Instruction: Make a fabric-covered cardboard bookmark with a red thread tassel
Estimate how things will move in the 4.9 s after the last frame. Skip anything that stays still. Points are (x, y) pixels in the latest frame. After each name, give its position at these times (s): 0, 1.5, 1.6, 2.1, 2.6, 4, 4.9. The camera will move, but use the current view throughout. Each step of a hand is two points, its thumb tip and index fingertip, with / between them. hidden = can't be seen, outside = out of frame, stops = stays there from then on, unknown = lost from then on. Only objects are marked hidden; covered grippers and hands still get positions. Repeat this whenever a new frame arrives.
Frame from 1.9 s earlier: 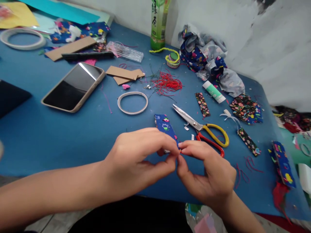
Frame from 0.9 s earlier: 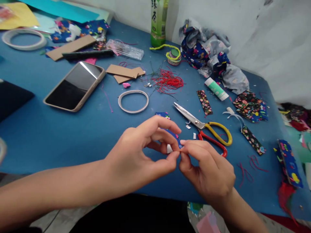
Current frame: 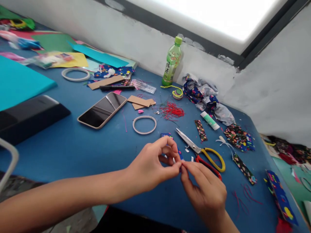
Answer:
left hand: (181, 166)/(175, 154) (182, 164)/(172, 157) (183, 165)/(172, 155) (183, 162)/(171, 153) (183, 163)/(170, 154) (184, 167)/(171, 156) (186, 161)/(169, 153)

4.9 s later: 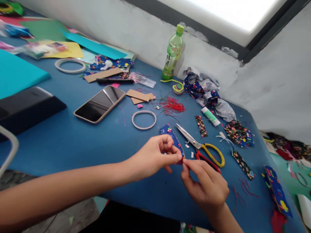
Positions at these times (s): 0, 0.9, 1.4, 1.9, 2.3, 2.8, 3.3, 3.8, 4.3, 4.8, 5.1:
blue patterned fabric bookmark with red tassel: (172, 136) (170, 135) (171, 134) (167, 133) (165, 131) stops
left hand: (186, 157)/(170, 148) (181, 158)/(170, 154) (182, 158)/(170, 151) (181, 156)/(172, 153) (180, 156)/(173, 152) (181, 157)/(174, 152) (181, 160)/(175, 153) (183, 159)/(176, 153) (184, 155)/(173, 150) stops
right hand: (186, 164)/(182, 161) (186, 160)/(181, 160) (187, 158)/(181, 159) (185, 157)/(182, 155) (184, 155)/(182, 153) (184, 156)/(182, 155) (184, 157)/(182, 158) (185, 159)/(182, 161) (186, 159)/(181, 158) (185, 159)/(181, 157) (185, 157)/(181, 155)

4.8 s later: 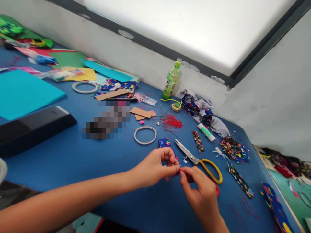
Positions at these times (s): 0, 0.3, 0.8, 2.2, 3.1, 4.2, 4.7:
blue patterned fabric bookmark with red tassel: (167, 146) (166, 145) (167, 147) (170, 150) (171, 153) (172, 153) (168, 148)
left hand: (182, 168)/(172, 162) (182, 167)/(172, 162) (179, 170)/(171, 169) (181, 169)/(171, 164) (175, 175)/(166, 165) (175, 174)/(177, 173) (180, 173)/(182, 174)

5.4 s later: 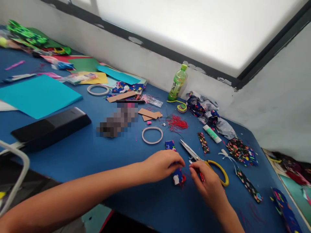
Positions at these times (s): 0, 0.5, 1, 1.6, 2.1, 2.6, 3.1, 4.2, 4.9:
blue patterned fabric bookmark with red tassel: (173, 154) (172, 154) (157, 146) (149, 143) (148, 144) (170, 176) (188, 151) (190, 154) (185, 155)
left hand: (181, 168)/(185, 171) (175, 182)/(181, 183) (179, 168)/(179, 170) (179, 161)/(173, 162) (179, 161)/(172, 163) (174, 174)/(180, 177) (182, 173)/(186, 172) (180, 174)/(182, 173) (182, 172)/(185, 173)
right hand: (192, 170)/(189, 170) (190, 181)/(182, 174) (180, 189)/(182, 158) (187, 172)/(182, 177) (194, 166)/(193, 175) (185, 173)/(176, 174) (190, 174)/(187, 172) (187, 169)/(185, 170) (188, 175)/(184, 171)

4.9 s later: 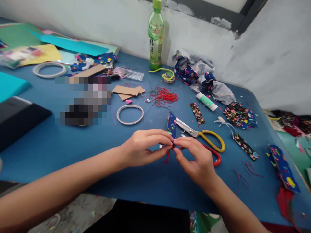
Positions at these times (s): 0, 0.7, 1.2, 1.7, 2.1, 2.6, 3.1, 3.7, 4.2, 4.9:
blue patterned fabric bookmark with red tassel: (172, 127) (171, 133) (173, 131) (171, 111) (167, 114) (218, 89) (178, 76) (184, 86) (180, 94) (155, 100)
left hand: (169, 147)/(172, 147) (169, 150)/(170, 150) (163, 144)/(172, 142) (161, 144)/(165, 146) (155, 146)/(159, 145) (164, 138)/(168, 126) (172, 138)/(178, 130) (175, 137)/(177, 124) (170, 129)/(174, 124) (167, 127)/(167, 118)
right hand: (176, 149)/(172, 146) (179, 155)/(171, 156) (186, 144)/(180, 141) (205, 147)/(205, 139) (202, 144)/(203, 138) (193, 102)/(180, 100) (167, 93)/(173, 96) (174, 98)/(177, 99) (168, 114)/(173, 113) (166, 132)/(167, 119)

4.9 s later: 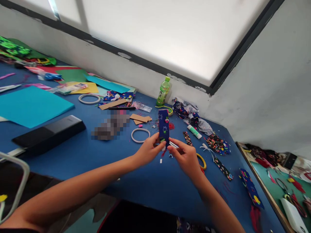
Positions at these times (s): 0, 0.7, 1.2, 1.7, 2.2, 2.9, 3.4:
blue patterned fabric bookmark with red tassel: (164, 128) (164, 127) (154, 119) (155, 120) (156, 123) stops
scissors with red and yellow handles: (181, 150) (185, 154) (199, 151) (187, 159) stops
left hand: (170, 144)/(169, 139) (169, 142)/(169, 140) (164, 134)/(164, 133) (164, 134)/(164, 133) (165, 134)/(165, 132) (165, 134)/(165, 135) (164, 134)/(163, 136)
right hand: (169, 146)/(169, 140) (191, 162)/(192, 160) (193, 158)/(200, 155) (183, 163)/(192, 160) (183, 162)/(193, 159) (183, 161)/(191, 160) (184, 161)/(191, 162)

